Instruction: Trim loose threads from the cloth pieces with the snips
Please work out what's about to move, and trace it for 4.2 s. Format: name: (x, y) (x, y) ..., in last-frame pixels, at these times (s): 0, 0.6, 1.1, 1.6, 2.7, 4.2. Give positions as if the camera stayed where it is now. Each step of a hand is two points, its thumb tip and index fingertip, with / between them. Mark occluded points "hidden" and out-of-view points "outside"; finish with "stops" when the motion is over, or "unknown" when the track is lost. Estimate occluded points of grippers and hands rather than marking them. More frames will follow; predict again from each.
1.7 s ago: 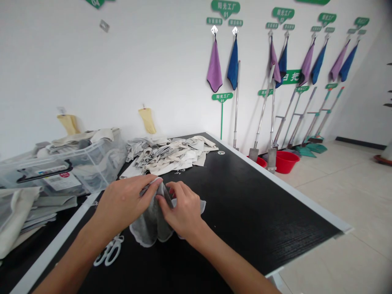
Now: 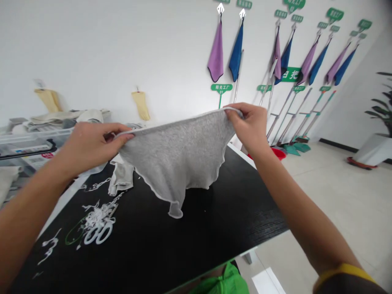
grey cloth with white edging: (179, 157) (192, 99) (202, 191) (191, 202) (189, 203) (168, 216)
thread snips with blue handle: (110, 136) hidden hidden hidden hidden (115, 267)
right hand: (229, 108)/(223, 108) (306, 4)/(290, 18) (215, 133)/(217, 134) (213, 159)/(209, 157) (157, 262)/(152, 249) (154, 252)/(151, 257)

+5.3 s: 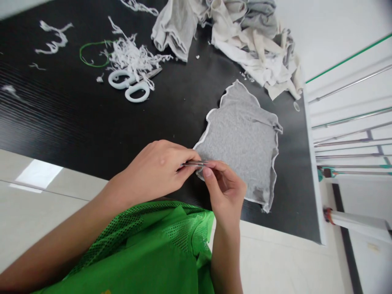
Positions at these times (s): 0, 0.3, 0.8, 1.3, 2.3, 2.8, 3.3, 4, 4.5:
thin white loose thread: hidden hidden hidden hidden hidden (311, 216) hidden hidden (231, 168)
left hand: (196, 164)/(200, 167) (193, 165)/(199, 167) (192, 166)/(199, 169) (191, 167)/(197, 169) (188, 165)/(196, 169) (184, 164)/(193, 166) stops
right hand: (205, 169)/(202, 165) (206, 168)/(202, 169) (212, 168)/(208, 171) (236, 171)/(231, 175) (212, 173)/(208, 178) (333, 215)/(321, 225) outside (207, 171)/(198, 165) (237, 170)/(240, 170)

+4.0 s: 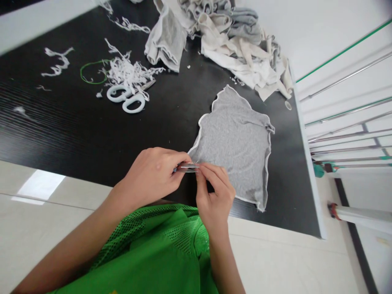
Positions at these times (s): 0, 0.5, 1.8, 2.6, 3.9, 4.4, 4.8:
grey cloth with white edging: (234, 145) (235, 142) (242, 146) (241, 146) (236, 144) stops
thread snips with blue handle: (184, 167) (184, 171) (202, 172) (205, 175) (193, 169) (153, 162) (151, 147)
thin white loose thread: hidden (222, 168) (230, 182) (230, 182) (234, 181) (261, 144) (151, 13)
left hand: (180, 167)/(190, 168) (180, 169)/(189, 168) (196, 178)/(193, 178) (206, 180)/(204, 180) (193, 173)/(199, 171) (157, 163)/(169, 153) (148, 152)/(161, 135)
right hand: (200, 172)/(192, 167) (228, 170)/(229, 169) (236, 178)/(239, 179) (236, 178)/(237, 178) (240, 177)/(239, 177) (271, 138)/(273, 135) outside/(144, 1)

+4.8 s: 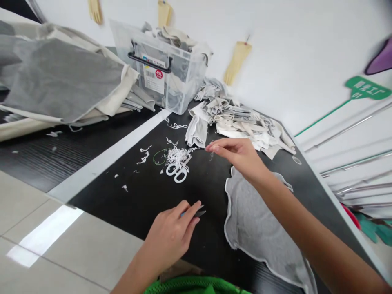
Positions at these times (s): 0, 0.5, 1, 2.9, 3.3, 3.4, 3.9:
grey cloth with white edging: (260, 227) (260, 227) (260, 227) (282, 228) (286, 227) stops
thread snips with blue handle: (197, 213) (196, 212) (191, 213) hidden (244, 271) (256, 273) (276, 275)
right hand: (211, 148)/(208, 150) (188, 145)/(179, 147) (231, 201)/(222, 191) outside/(290, 285) outside outside outside

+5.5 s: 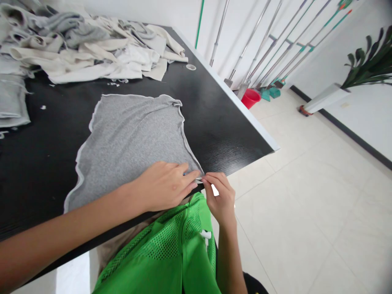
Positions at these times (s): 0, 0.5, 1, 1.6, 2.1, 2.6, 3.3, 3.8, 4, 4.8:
thread snips with blue handle: (195, 180) (193, 177) (198, 180) (197, 181) (196, 182) hidden hidden hidden (185, 179) hidden
left hand: (194, 184)/(198, 174) (197, 184)/(201, 172) (197, 184)/(198, 177) (197, 182)/(197, 181) (190, 185)/(191, 181) (188, 185)/(196, 178) (189, 186)/(197, 180) (191, 183)/(192, 179) (185, 180)/(188, 174) (196, 186)/(201, 182)
right hand: (205, 182)/(201, 181) (207, 181)/(204, 181) (208, 180)/(206, 181) (210, 179)/(209, 182) (203, 186)/(202, 182) (205, 184)/(202, 184) (207, 184)/(204, 185) (210, 183)/(208, 185) stops

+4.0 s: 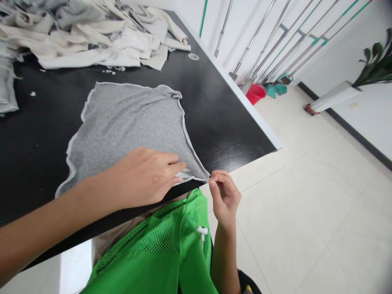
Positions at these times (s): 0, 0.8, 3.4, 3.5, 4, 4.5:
grey cloth with white edging: (132, 131) (130, 139) (122, 152) stops
thread snips with blue handle: (181, 176) hidden outside outside (20, 231) (75, 219)
left hand: (181, 177)/(185, 171) (193, 184)/(199, 179) outside outside unknown
right hand: (211, 180)/(208, 183) (209, 181)/(206, 184) outside outside outside (191, 188)/(197, 182)

